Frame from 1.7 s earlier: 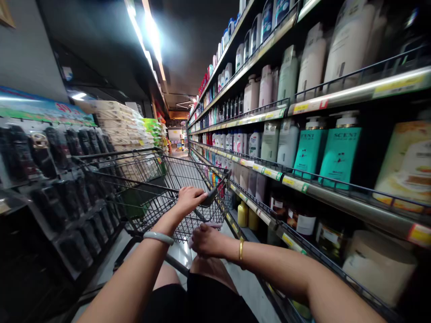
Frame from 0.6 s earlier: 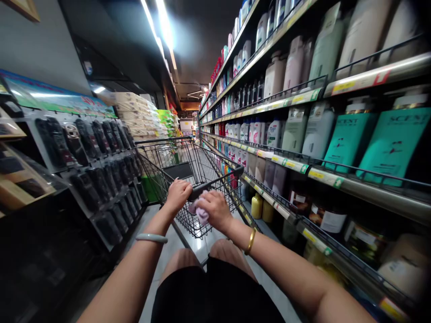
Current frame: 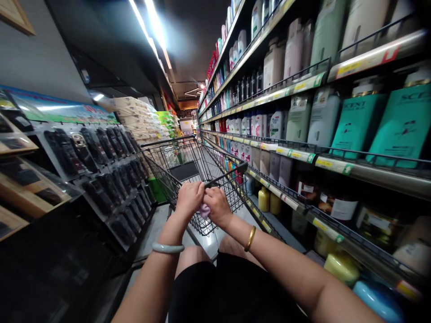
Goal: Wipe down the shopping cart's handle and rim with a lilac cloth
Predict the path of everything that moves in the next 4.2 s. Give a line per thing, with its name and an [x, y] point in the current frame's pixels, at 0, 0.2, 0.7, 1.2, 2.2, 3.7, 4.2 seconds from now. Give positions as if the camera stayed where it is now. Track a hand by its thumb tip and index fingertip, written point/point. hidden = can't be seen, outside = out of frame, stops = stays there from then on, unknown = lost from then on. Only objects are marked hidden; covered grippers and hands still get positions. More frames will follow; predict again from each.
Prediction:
black wire shopping cart: [195, 175] [194, 176] [188, 180] [185, 182] [184, 184] [187, 184] [188, 185]
lilac cloth: [205, 210] [205, 221] [199, 219] [195, 214] [194, 197] [201, 196] [199, 205]
left hand: [204, 184]/[204, 192] [203, 186]/[203, 189] [195, 188]/[195, 190] [187, 192]/[186, 195] [177, 199]/[177, 202] [174, 204]/[172, 207] [170, 204]/[170, 205]
right hand: [201, 205]/[200, 202] [206, 220]/[203, 217] [202, 220]/[198, 215] [196, 212]/[193, 210] [198, 198]/[193, 196] [185, 180]/[189, 194] [185, 195]/[195, 197]

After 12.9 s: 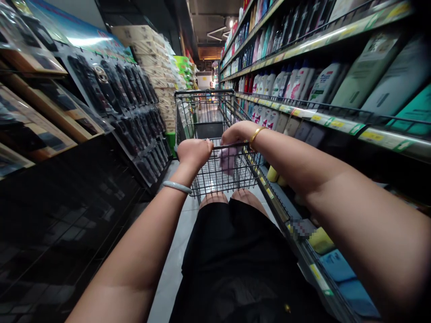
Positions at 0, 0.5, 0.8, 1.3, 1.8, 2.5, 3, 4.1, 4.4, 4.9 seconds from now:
lilac cloth: hidden [215, 136] [219, 158] [214, 163] [220, 165] [231, 172] [231, 174] [218, 185] [225, 166] [230, 161]

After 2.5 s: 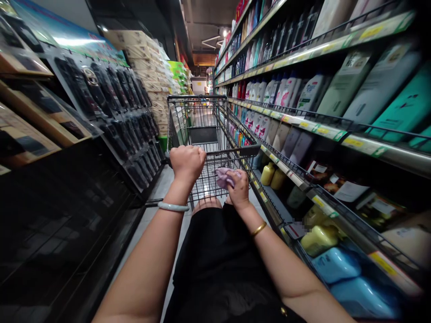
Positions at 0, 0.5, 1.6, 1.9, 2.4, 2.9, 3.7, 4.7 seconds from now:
lilac cloth: [224, 178] [224, 179] [211, 191] [217, 171] [222, 167] [228, 177] [227, 172] [203, 186]
right hand: [230, 179]/[226, 172] [228, 181]/[225, 175] [216, 193]/[208, 189] [224, 172]/[218, 166] [231, 169]/[226, 163] [239, 176]/[234, 170] [238, 174]/[234, 167] [210, 189]/[203, 185]

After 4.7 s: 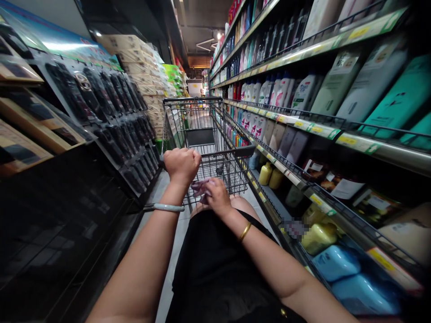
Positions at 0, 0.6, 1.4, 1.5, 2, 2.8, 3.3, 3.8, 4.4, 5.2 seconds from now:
lilac cloth: [201, 188] [213, 177] [222, 182] [222, 192] [226, 179] [216, 179] [218, 182] [204, 160] [209, 151] [188, 154]
left hand: [193, 151]/[193, 159] [194, 152]/[193, 160] [195, 152]/[194, 160] [195, 152]/[194, 160] [195, 152]/[193, 160] [187, 152]/[186, 159] [187, 152]/[186, 159] [187, 147]/[186, 151] [224, 155]/[219, 136] [204, 145]/[195, 147]
right hand: [207, 191]/[200, 188] [223, 178]/[218, 173] [232, 184]/[227, 178] [231, 192]/[226, 186] [235, 181]/[231, 175] [222, 183]/[217, 180] [223, 185]/[218, 181] [209, 152]/[205, 145] [223, 127]/[221, 137] [215, 140]/[219, 150]

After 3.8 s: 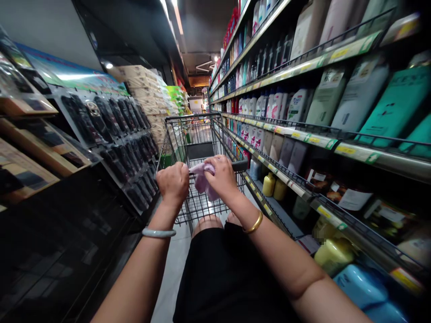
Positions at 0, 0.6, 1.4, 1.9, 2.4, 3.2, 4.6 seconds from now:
lilac cloth: [204, 178] [208, 169] [189, 172] [186, 171] [193, 167] [201, 179] [196, 188]
left hand: [186, 167]/[186, 170] [224, 172]/[218, 154] [204, 162]/[195, 165] [201, 156]/[195, 162] [199, 152]/[198, 155] [208, 172]/[199, 170] [201, 181]/[191, 182]
right hand: [208, 170]/[204, 164] [221, 145]/[219, 154] [214, 157]/[219, 166] [209, 154]/[211, 161] [208, 156]/[208, 162] [203, 157]/[201, 166] [198, 161]/[197, 169]

